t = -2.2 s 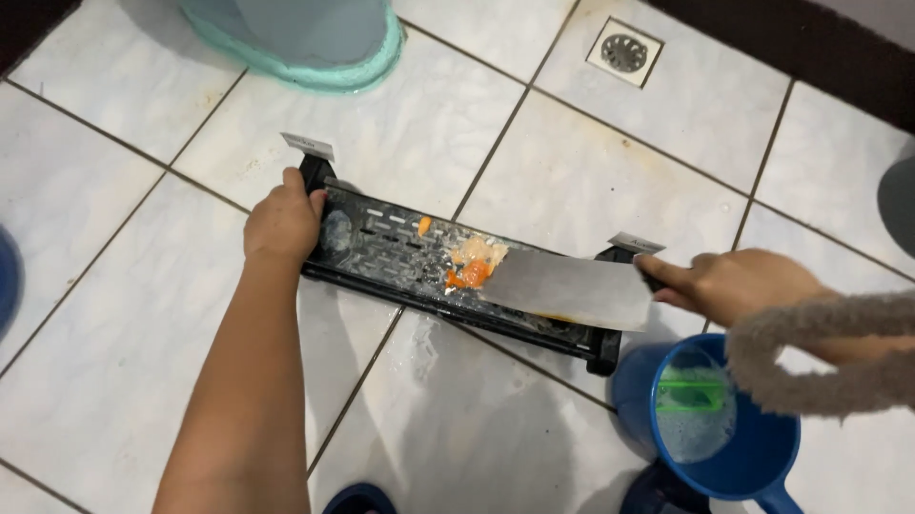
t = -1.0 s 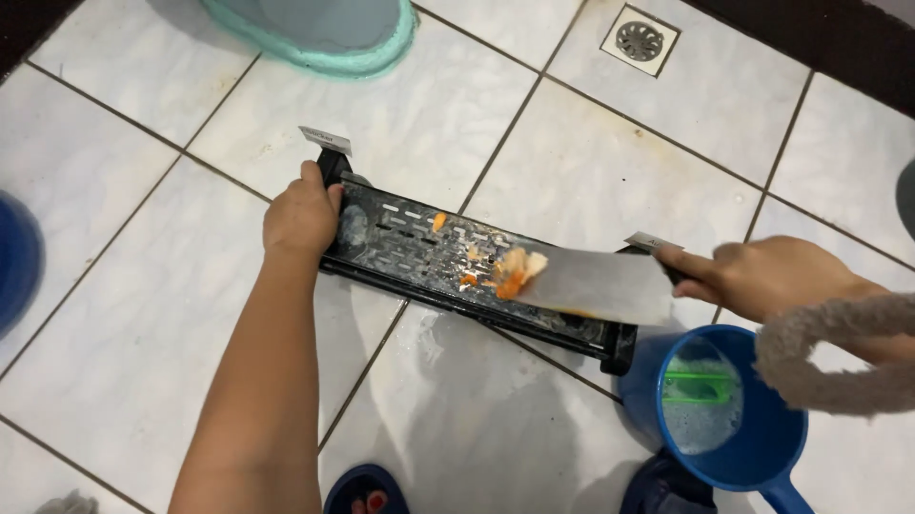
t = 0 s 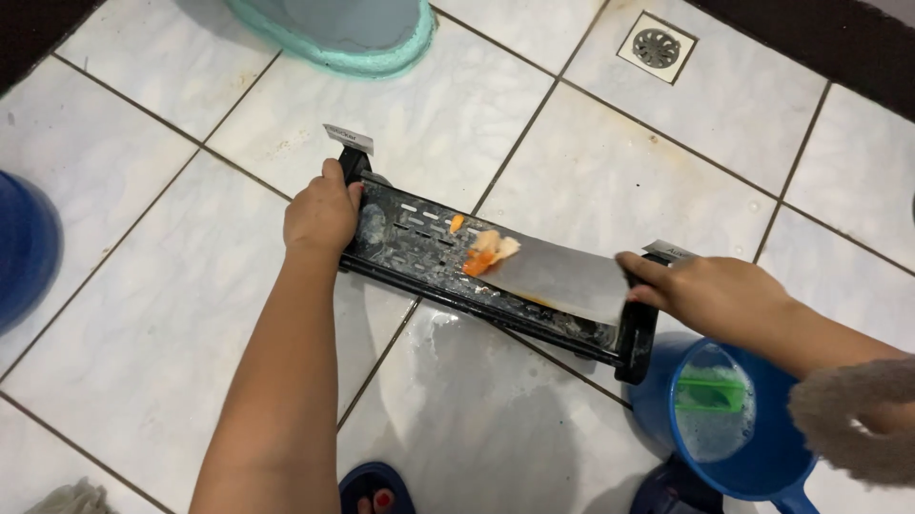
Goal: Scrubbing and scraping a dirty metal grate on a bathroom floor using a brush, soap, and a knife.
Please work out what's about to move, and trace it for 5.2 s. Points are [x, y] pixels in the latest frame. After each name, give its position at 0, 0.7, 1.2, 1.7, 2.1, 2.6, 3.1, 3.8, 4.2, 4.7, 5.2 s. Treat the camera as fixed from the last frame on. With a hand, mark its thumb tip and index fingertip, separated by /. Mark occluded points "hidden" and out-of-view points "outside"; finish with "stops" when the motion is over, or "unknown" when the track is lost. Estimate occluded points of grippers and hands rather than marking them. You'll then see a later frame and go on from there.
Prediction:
black metal rack: [490, 274] [480, 264] [482, 250] [484, 257] [479, 251] [472, 254] [472, 253] [471, 255] [482, 256] stops
cleaver with black handle: [586, 280] [541, 262] [541, 265] [555, 251] [641, 209] [774, 277] [784, 270] [725, 209] [599, 267] [588, 267] [585, 268]
orange and cream soap scraps: [489, 253] [452, 229] [460, 231] [463, 202] [546, 138] [684, 244] stops
left hand: [358, 186]/[333, 183] [418, 211]/[426, 199] [443, 211]/[449, 209] [426, 178]/[430, 169] [450, 187]/[452, 174] [474, 194]/[476, 181] [471, 193]/[474, 180] [405, 193]/[397, 158] [369, 215]/[308, 150] [363, 218]/[323, 193] [345, 219]/[324, 194]
right hand: [629, 293]/[617, 252] [584, 279]/[580, 237] [578, 285]/[576, 245] [596, 285]/[602, 262] [688, 265]/[682, 261] [819, 326]/[822, 313] [846, 326]/[837, 296] [835, 277]/[821, 231] [690, 305]/[658, 259] [680, 305]/[647, 262] [660, 307]/[644, 268]

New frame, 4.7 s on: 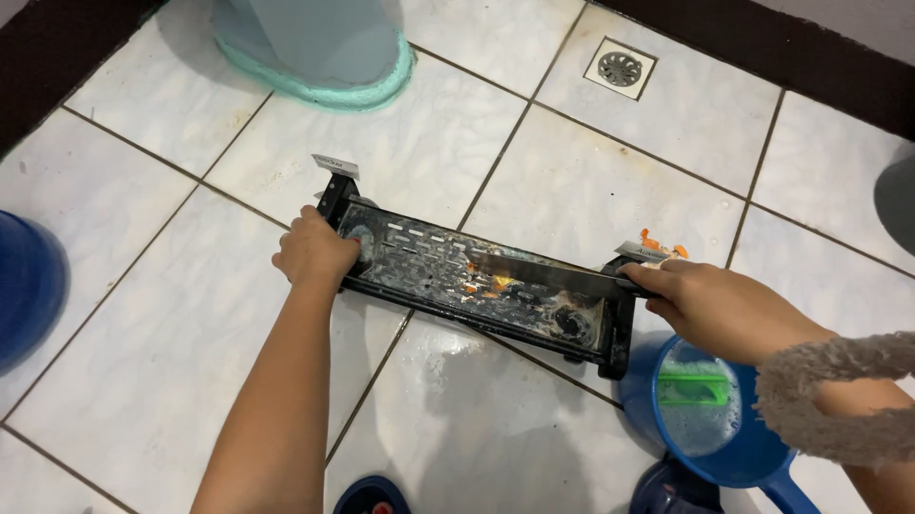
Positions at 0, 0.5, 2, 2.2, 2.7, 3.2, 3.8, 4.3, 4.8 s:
cleaver with black handle: [569, 278] [567, 280] [598, 314] [609, 308] [609, 304] [616, 307] [596, 322] stops
left hand: [357, 245]/[318, 224] [339, 247]/[318, 226] [486, 289]/[479, 271] [487, 289]/[474, 272] [484, 291]/[472, 274] [484, 291]/[469, 271] [484, 291]/[461, 265] [477, 289]/[460, 267] [478, 286]/[472, 271]
right hand: [656, 308]/[623, 271] [639, 312]/[622, 276] [656, 338]/[649, 318] [673, 332]/[669, 316] [678, 333]/[668, 315] [686, 331]/[679, 316] [653, 350]/[649, 334] [649, 347]/[636, 335] [653, 343]/[646, 326]

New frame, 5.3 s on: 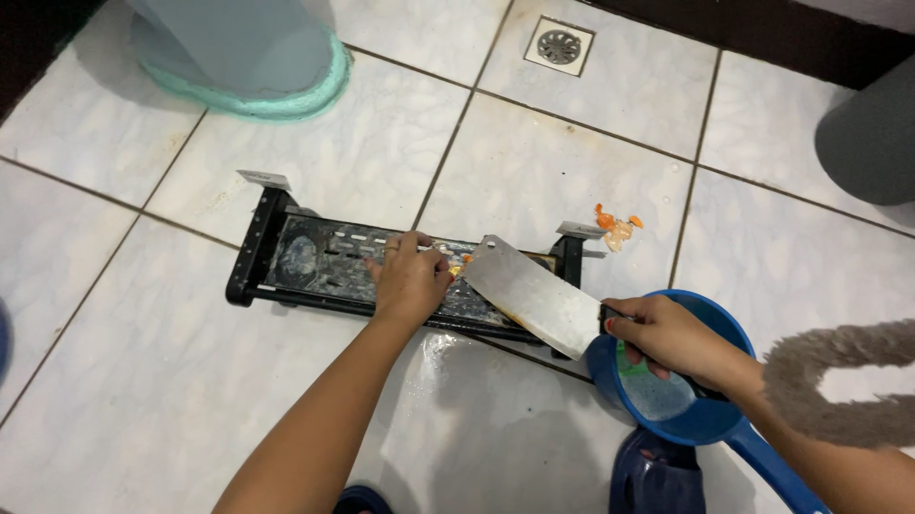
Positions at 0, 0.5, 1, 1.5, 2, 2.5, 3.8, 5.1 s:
cleaver with black handle: [550, 303] [558, 307] [556, 306] [582, 275] [727, 257] [736, 284] [717, 256] [696, 312]
orange and cream soap scraps: [616, 227] [616, 227] [616, 227] [616, 227] [616, 227] [612, 253] [596, 244] [566, 243]
small yellow soap piece: [455, 268] [460, 270] [464, 271] [458, 252] [609, 230] hidden hidden hidden
left hand: [445, 277]/[443, 272] [447, 275]/[441, 276] [450, 277]/[442, 273] [442, 251]/[445, 256] [557, 234]/[577, 228] [602, 218]/[612, 224] [593, 225]/[608, 225] [557, 215]/[565, 228]
right hand: [603, 323]/[591, 313] [610, 327]/[598, 313] [613, 327]/[603, 310] [643, 303]/[626, 286] [797, 291]/[772, 285] [794, 295]/[775, 302] [769, 271]/[756, 273] [742, 315]/[733, 317]

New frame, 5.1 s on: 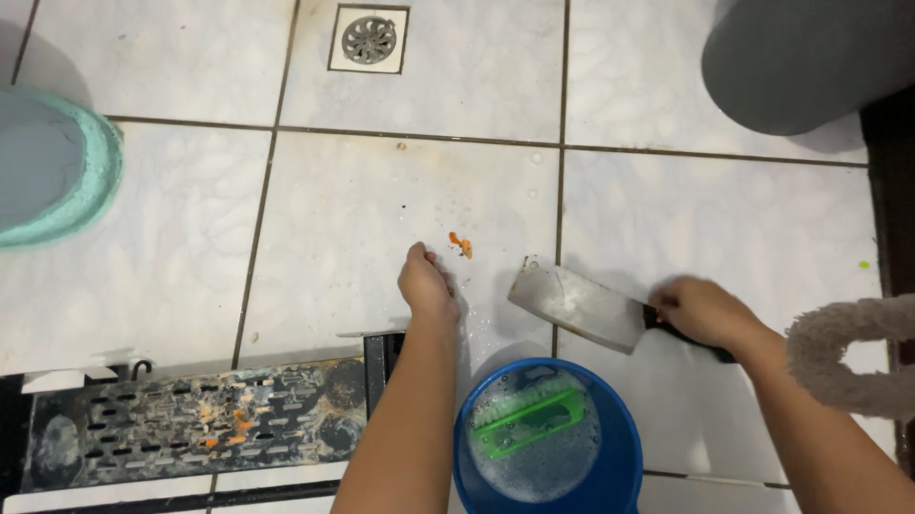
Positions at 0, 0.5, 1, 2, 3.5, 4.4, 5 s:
orange and cream soap scraps: [440, 271] [439, 274] [449, 283] [555, 174] outside outside outside
left hand: [418, 245]/[429, 258] [412, 253]/[426, 261] [420, 252]/[435, 263] [544, 121]/[548, 126] outside outside outside
right hand: [653, 298]/[647, 297] [467, 264]/[452, 254] [481, 228]/[478, 225] [837, 154]/[876, 102] unknown

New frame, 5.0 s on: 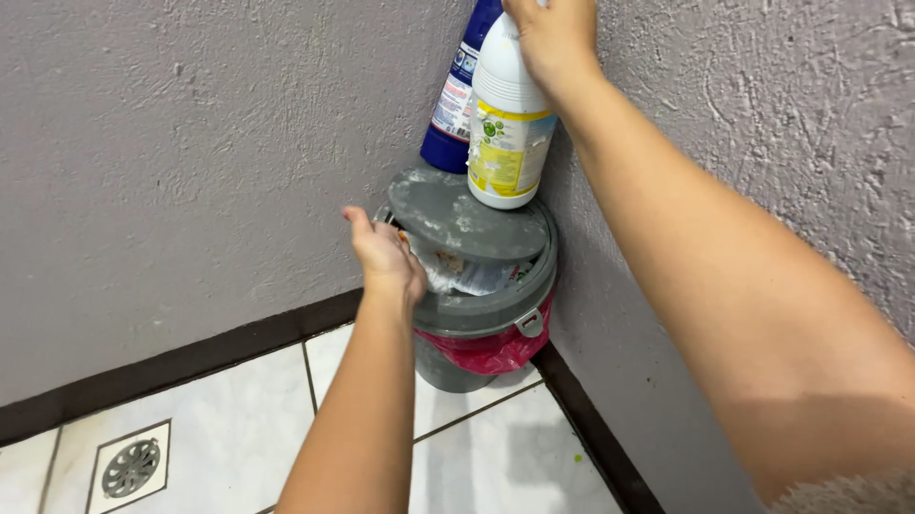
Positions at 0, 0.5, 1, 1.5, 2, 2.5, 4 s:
left hand: [345, 208]/[408, 213] [366, 234]/[375, 242] [408, 224]/[395, 196] [422, 255]/[416, 252] [394, 266]/[389, 239] [383, 279]/[371, 250] outside
right hand: outside/[518, 5] outside/[528, 11] [520, 1]/[524, 13] [511, 4]/[518, 15] [498, 12]/[515, 6] [489, 91]/[580, 2] outside

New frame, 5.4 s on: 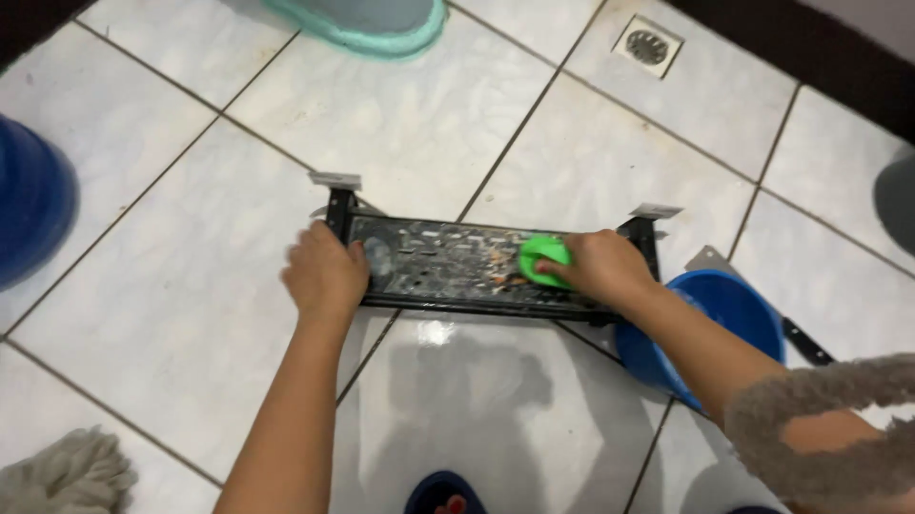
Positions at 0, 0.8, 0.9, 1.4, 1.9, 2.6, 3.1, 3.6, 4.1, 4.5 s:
green scrub brush: [550, 261] [552, 244] [539, 243] [480, 235] [433, 273] [390, 280] [389, 238] [379, 259] [485, 261] [376, 266]
left hand: [361, 241]/[327, 227] [363, 257]/[341, 252] [367, 266]/[344, 254] [364, 268]/[347, 251] [375, 244]/[352, 245] [350, 215]/[345, 240] [349, 216]/[348, 243] [341, 219]/[342, 244] [350, 225]/[333, 248] [349, 229]/[334, 250]
right hand: [532, 272]/[564, 262] [537, 244]/[573, 254] [523, 245]/[556, 261] [485, 245]/[498, 241] [429, 286]/[462, 283] [390, 290]/[419, 274] [383, 273]/[413, 253] [373, 255]/[414, 252] [476, 270]/[515, 272] [366, 274]/[401, 266]

